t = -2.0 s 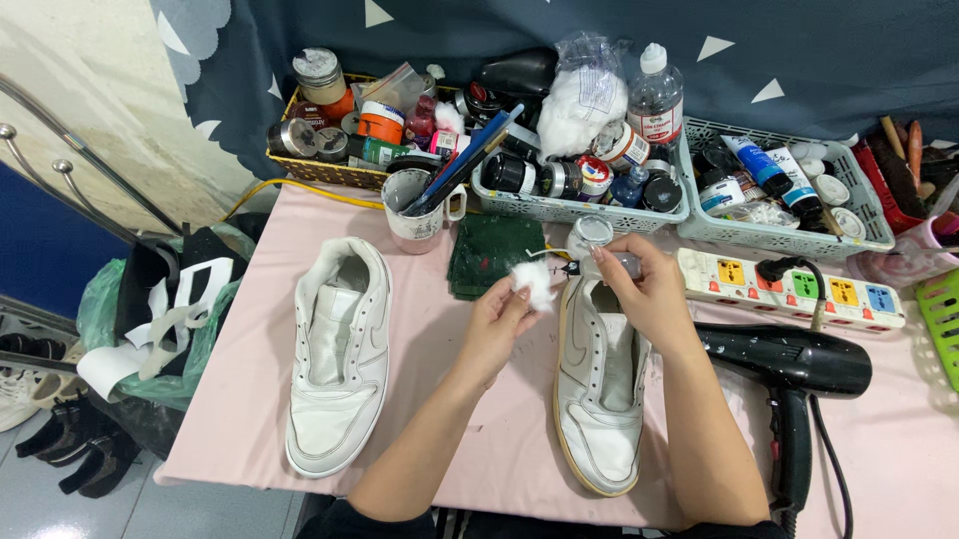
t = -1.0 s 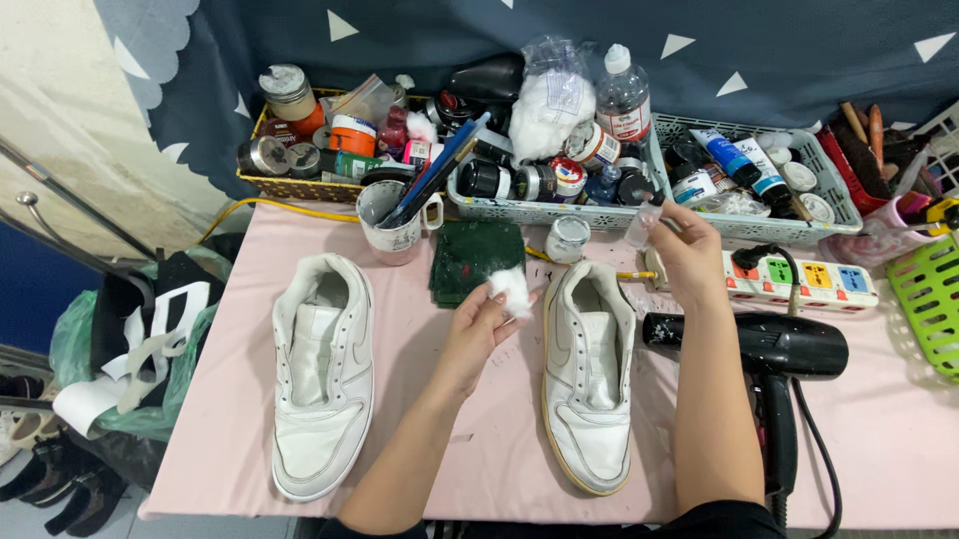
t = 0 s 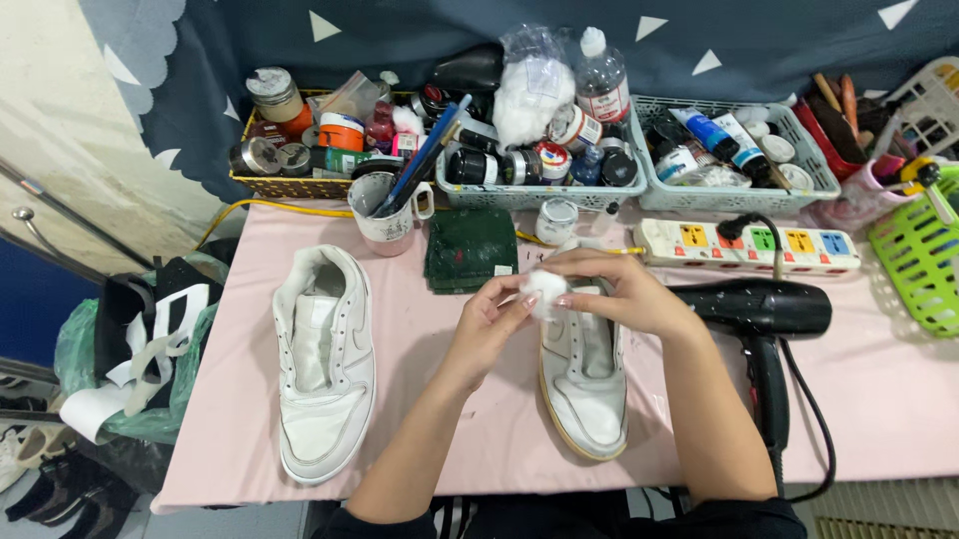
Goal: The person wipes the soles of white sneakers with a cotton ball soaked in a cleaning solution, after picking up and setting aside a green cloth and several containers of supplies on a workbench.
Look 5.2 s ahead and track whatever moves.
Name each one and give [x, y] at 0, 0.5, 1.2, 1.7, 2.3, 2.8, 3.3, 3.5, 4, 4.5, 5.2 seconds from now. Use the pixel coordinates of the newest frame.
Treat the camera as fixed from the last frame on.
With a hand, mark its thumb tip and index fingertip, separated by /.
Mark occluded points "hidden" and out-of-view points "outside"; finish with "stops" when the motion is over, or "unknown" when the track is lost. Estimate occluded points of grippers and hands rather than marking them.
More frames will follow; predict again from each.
white sneaker with yellowed sole: [583, 364] [586, 354] [523, 321] [511, 326] stops
white cotton ball: [544, 290] [673, 343] [627, 370] [535, 352] [557, 319] [529, 353] [535, 347] [564, 315] [521, 377] [546, 337] [577, 275]
left hand: [530, 302]/[532, 284] [597, 341]/[584, 307] [518, 293]/[523, 276] [515, 311]/[509, 284] [510, 313]/[506, 280] [513, 310]/[505, 273] [512, 314]/[506, 276] [513, 311]/[507, 274] [514, 312]/[508, 276] stops
right hand: [564, 307]/[545, 275] [681, 354]/[697, 351] [615, 380]/[630, 359] [543, 372]/[538, 355] [568, 333]/[555, 322] [544, 365]/[536, 356] [550, 351]/[542, 343] [567, 333]/[561, 331] [541, 385]/[533, 380] [564, 354]/[551, 343] [595, 292]/[580, 278]

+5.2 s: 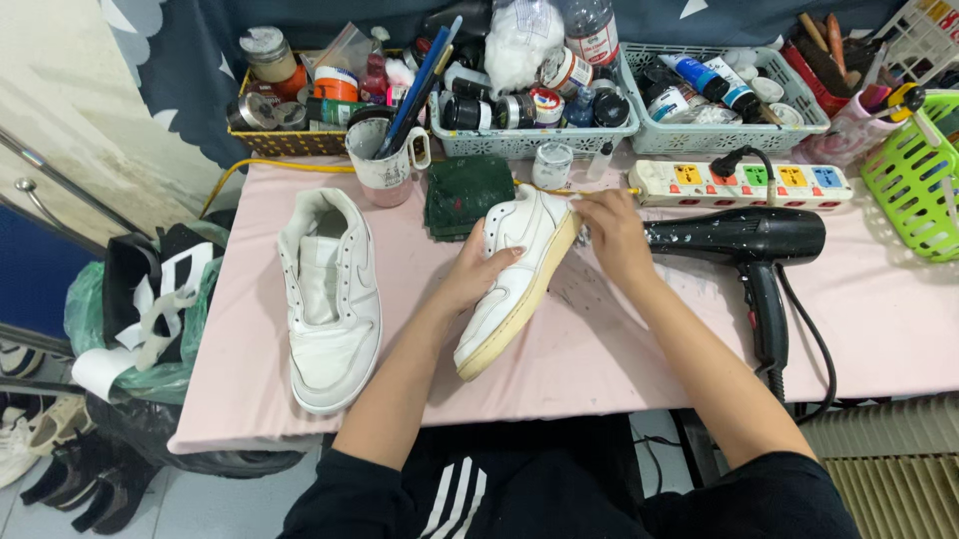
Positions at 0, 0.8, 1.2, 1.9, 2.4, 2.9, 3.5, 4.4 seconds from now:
white cotton ball: [574, 207] [529, 290] [524, 307] [515, 322] [525, 301] [553, 229] [572, 202] [573, 236]
left hand: [519, 252]/[511, 218] [519, 249]/[509, 220] [517, 247]/[508, 219] [516, 249]/[507, 220] [517, 244]/[507, 216] [516, 245]/[505, 213] [517, 248]/[506, 216] [571, 199]/[554, 205]
right hand: [592, 222]/[577, 208] [540, 319]/[526, 307] [542, 332]/[526, 314] [535, 342]/[530, 334] [548, 316]/[535, 307] [579, 244]/[563, 229] [588, 219]/[575, 202] [589, 251]/[582, 237]

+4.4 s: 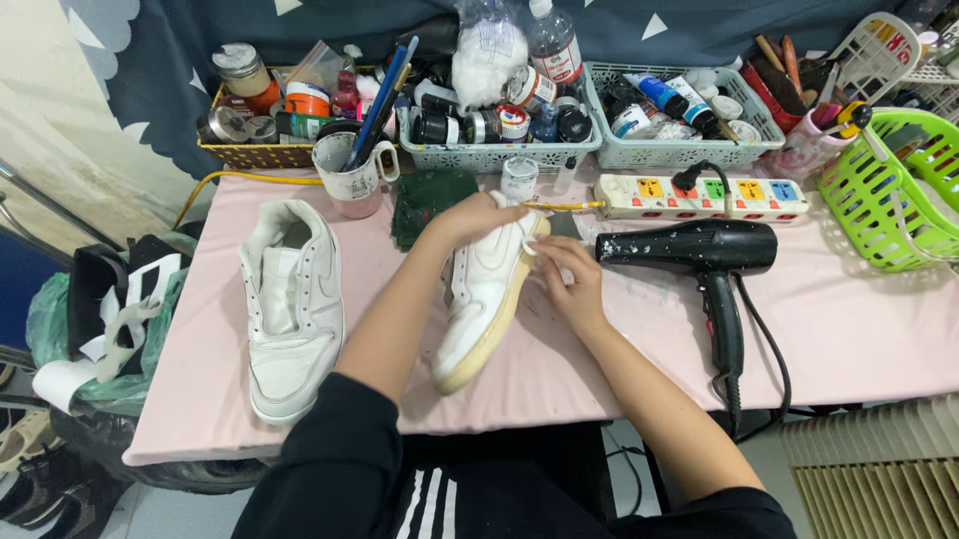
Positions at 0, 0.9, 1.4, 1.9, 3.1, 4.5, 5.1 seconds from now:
white sneaker with yellowed sole: [490, 287] [496, 239] [513, 232] [528, 222] [518, 248] [521, 262] [526, 273]
white cotton ball: [530, 246] [530, 227] [591, 188] [653, 180] [564, 280] [557, 244] [578, 261]
left hand: [530, 210]/[517, 215] [515, 143]/[536, 147] [546, 219]/[559, 197] [550, 237]/[558, 220] [527, 259]/[530, 229] [518, 318]/[525, 270] [522, 295]/[532, 267]
right hand: [546, 260]/[538, 247] [558, 236]/[547, 225] [608, 195]/[594, 177] [669, 189]/[672, 171] [566, 307]/[562, 299] [568, 331]/[572, 261] [551, 325]/[585, 300]

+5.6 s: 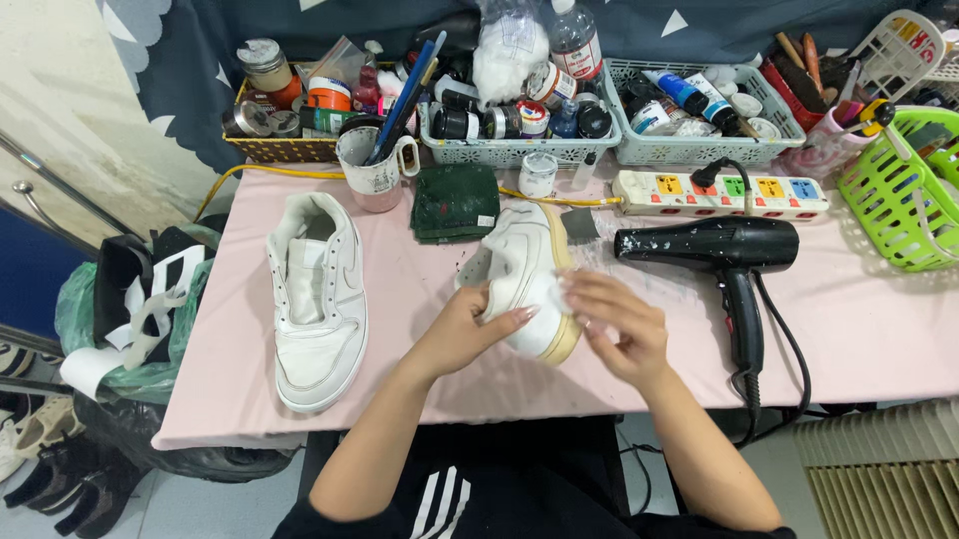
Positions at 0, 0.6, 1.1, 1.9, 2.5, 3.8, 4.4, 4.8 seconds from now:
white sneaker with yellowed sole: [526, 281] [511, 242] [513, 251] [505, 274] [504, 277] [505, 273] [540, 268] [554, 298]
white cotton ball: [560, 293] [512, 304] [502, 311] [521, 271] [554, 301] hidden [635, 174] [677, 238]
left hand: [522, 316]/[530, 309] [492, 284]/[488, 280] [479, 286]/[473, 290] [480, 284]/[478, 284] [480, 287]/[477, 288] [477, 288]/[478, 284] [495, 304]/[478, 284] [490, 324]/[479, 305]
right hand: [581, 322]/[569, 304] [525, 341]/[518, 332] [526, 316]/[513, 303] [521, 303]/[517, 293] [528, 296]/[528, 292] [565, 211]/[559, 206] [649, 187]/[641, 173] [683, 252]/[683, 237]

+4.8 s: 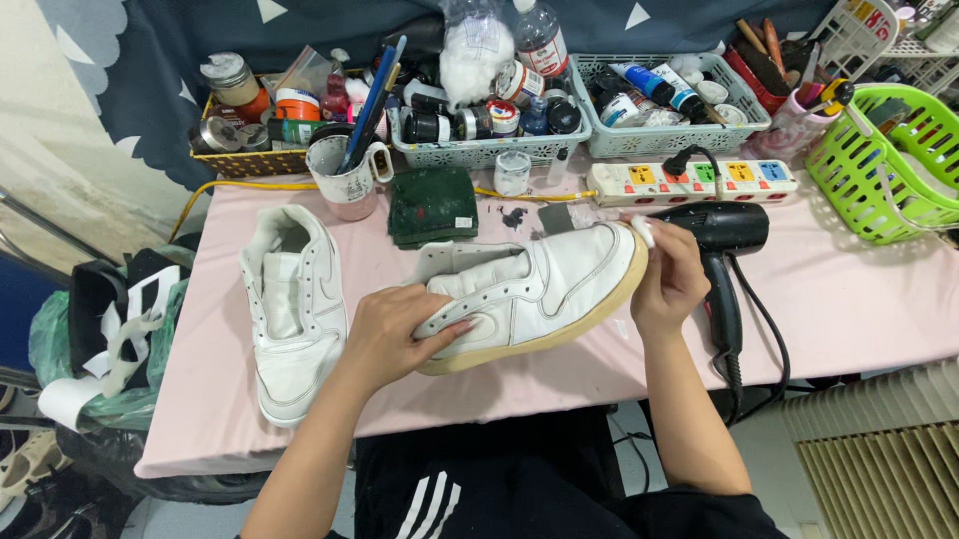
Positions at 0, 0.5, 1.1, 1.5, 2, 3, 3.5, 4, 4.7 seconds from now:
white sneaker with yellowed sole: [527, 296] [488, 291] [486, 289] [486, 289] [503, 276] [488, 287] [492, 286] [484, 295] [475, 295]
white cotton ball: [643, 229] [581, 284] [588, 292] [585, 300] [602, 269] [596, 246] [593, 236] [525, 229] [528, 231]
left hand: [466, 328]/[454, 309] [472, 312]/[462, 291] [480, 312]/[465, 297] [478, 286]/[466, 276] [450, 251]/[452, 236] [460, 327]/[472, 293] [458, 326]/[471, 296] stops
right hand: [650, 242]/[649, 227] [590, 296]/[584, 281] [591, 302]/[593, 296] [585, 315]/[586, 303] [601, 286]/[606, 262] [526, 283]/[517, 248] [594, 247]/[593, 235] [521, 266]/[517, 243] [536, 258]/[525, 245]

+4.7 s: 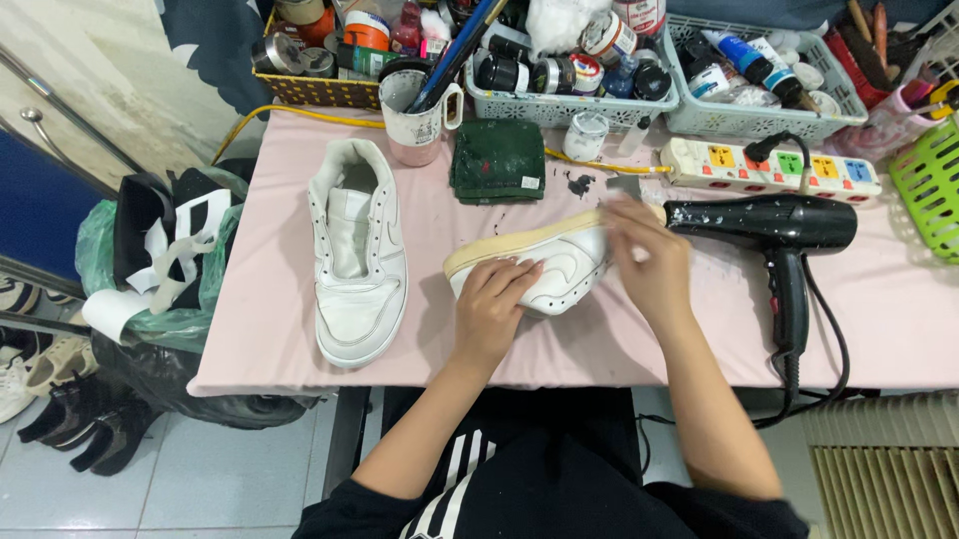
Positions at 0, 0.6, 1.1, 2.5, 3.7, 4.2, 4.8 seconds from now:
white sneaker with yellowed sole: [545, 262] [557, 257] [562, 260] [550, 248] [549, 232] [520, 240] [515, 239]
white cotton ball: [611, 201] [458, 243] [662, 202] [646, 214] [651, 210] [632, 225] [629, 218]
left hand: [520, 298]/[537, 267] [517, 299]/[524, 277] [517, 301]/[534, 269] [487, 226]/[507, 208] [556, 233]/[532, 207] [530, 206]/[505, 197] [529, 205]/[501, 195]
right hand: [615, 231]/[605, 216] [491, 262]/[470, 258] [675, 224]/[668, 212] [653, 226]/[649, 209] [650, 229]/[652, 210] [633, 249]/[632, 226] [629, 256]/[632, 225]

